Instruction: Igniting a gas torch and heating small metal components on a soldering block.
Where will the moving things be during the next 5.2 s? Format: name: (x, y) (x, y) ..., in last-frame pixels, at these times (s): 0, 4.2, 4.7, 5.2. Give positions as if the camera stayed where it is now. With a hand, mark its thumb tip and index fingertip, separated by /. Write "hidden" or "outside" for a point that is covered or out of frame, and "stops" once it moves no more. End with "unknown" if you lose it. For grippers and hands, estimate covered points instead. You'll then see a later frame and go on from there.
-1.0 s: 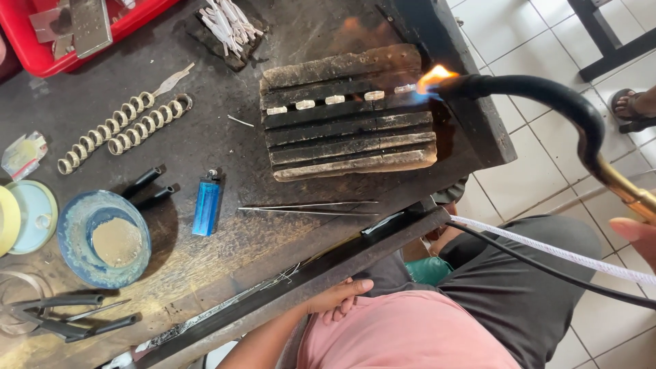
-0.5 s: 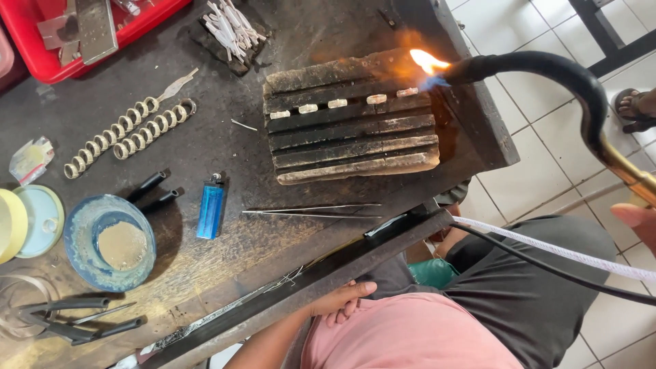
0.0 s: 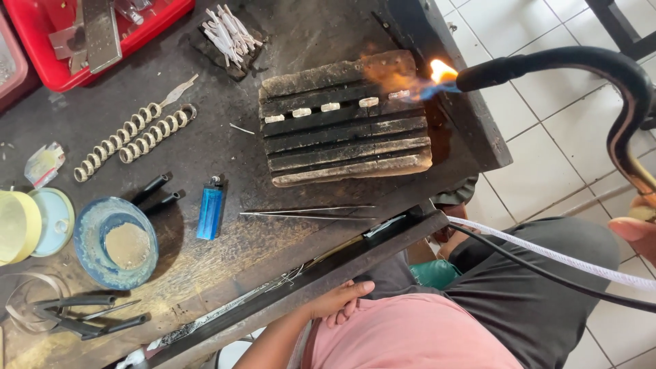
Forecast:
gas torch with curved black neck and brass handle: (633, 82) outside (616, 55) (642, 82)
left hand: (371, 286)/(345, 315) (307, 325)/(299, 360) unknown
right hand: (615, 224)/(649, 223) (623, 213)/(633, 211) (606, 208)/(616, 212) (603, 228)/(604, 234)

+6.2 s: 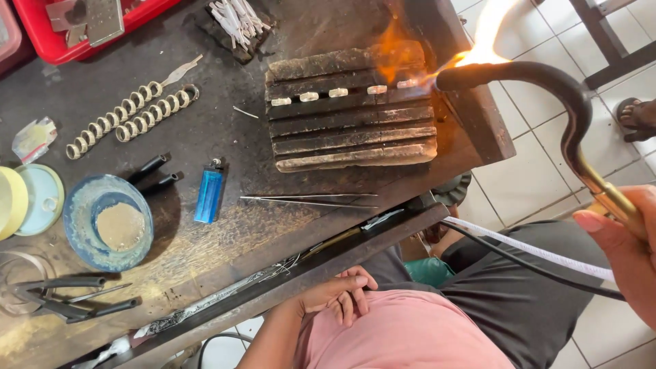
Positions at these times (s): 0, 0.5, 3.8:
gas torch with curved black neck and brass handle: (578, 107) (601, 67) hidden
right hand: (584, 217)/(600, 199) (592, 201)/(608, 197) unknown

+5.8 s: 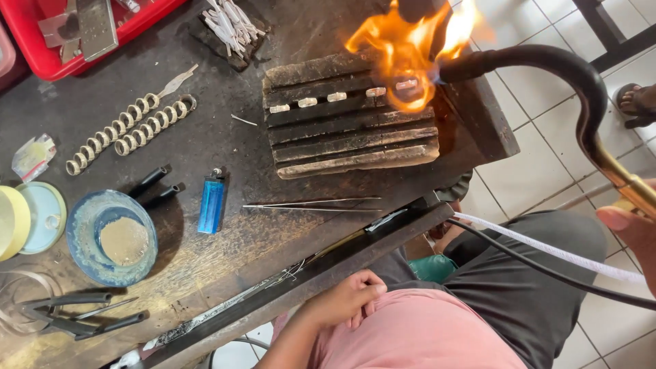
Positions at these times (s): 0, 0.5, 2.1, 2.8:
gas torch with curved black neck and brass handle: (591, 90) (622, 68) (634, 91) hidden
left hand: (383, 287)/(382, 295) (346, 187)/(342, 166) (238, 148)/(248, 153) (237, 147)/(247, 153)
right hand: (604, 206)/(623, 191) (593, 207)/(598, 204) (593, 223)/(593, 228) unknown

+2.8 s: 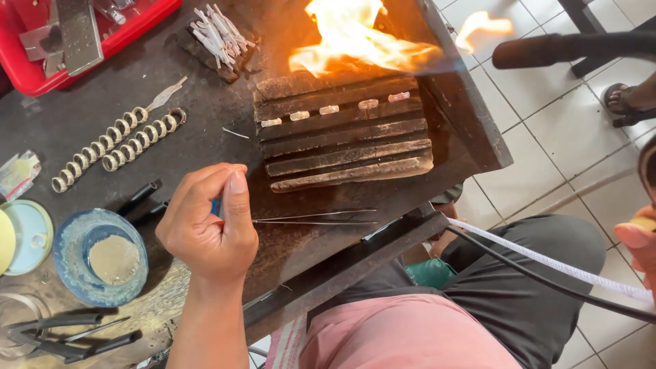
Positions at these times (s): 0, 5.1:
left hand: (231, 173)/(241, 177) (207, 186)/(219, 185)

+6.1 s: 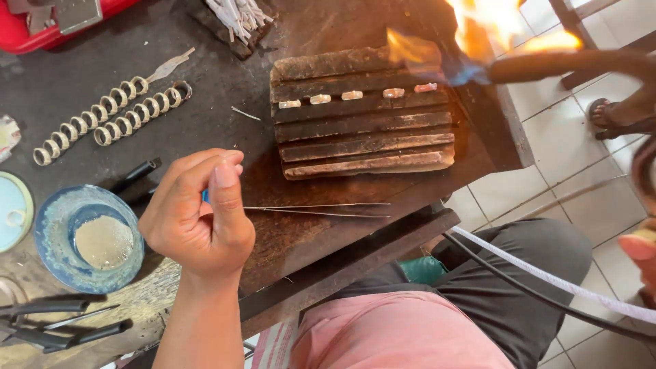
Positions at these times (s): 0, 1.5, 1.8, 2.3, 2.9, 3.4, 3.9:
gas torch with curved black neck and brass handle: (646, 70) (579, 109) (569, 106) (582, 111) (572, 110) (552, 110) (529, 120)
left hand: (218, 164)/(234, 162) (319, 241)/(280, 206) (326, 238)/(283, 203) (328, 235)/(284, 200) stops
right hand: (626, 239)/(639, 249) (582, 207)/(580, 206) (580, 204)/(577, 210) (578, 212)/(579, 207) (581, 204)/(577, 211) (572, 201)/(568, 201) (565, 201)/(564, 199)

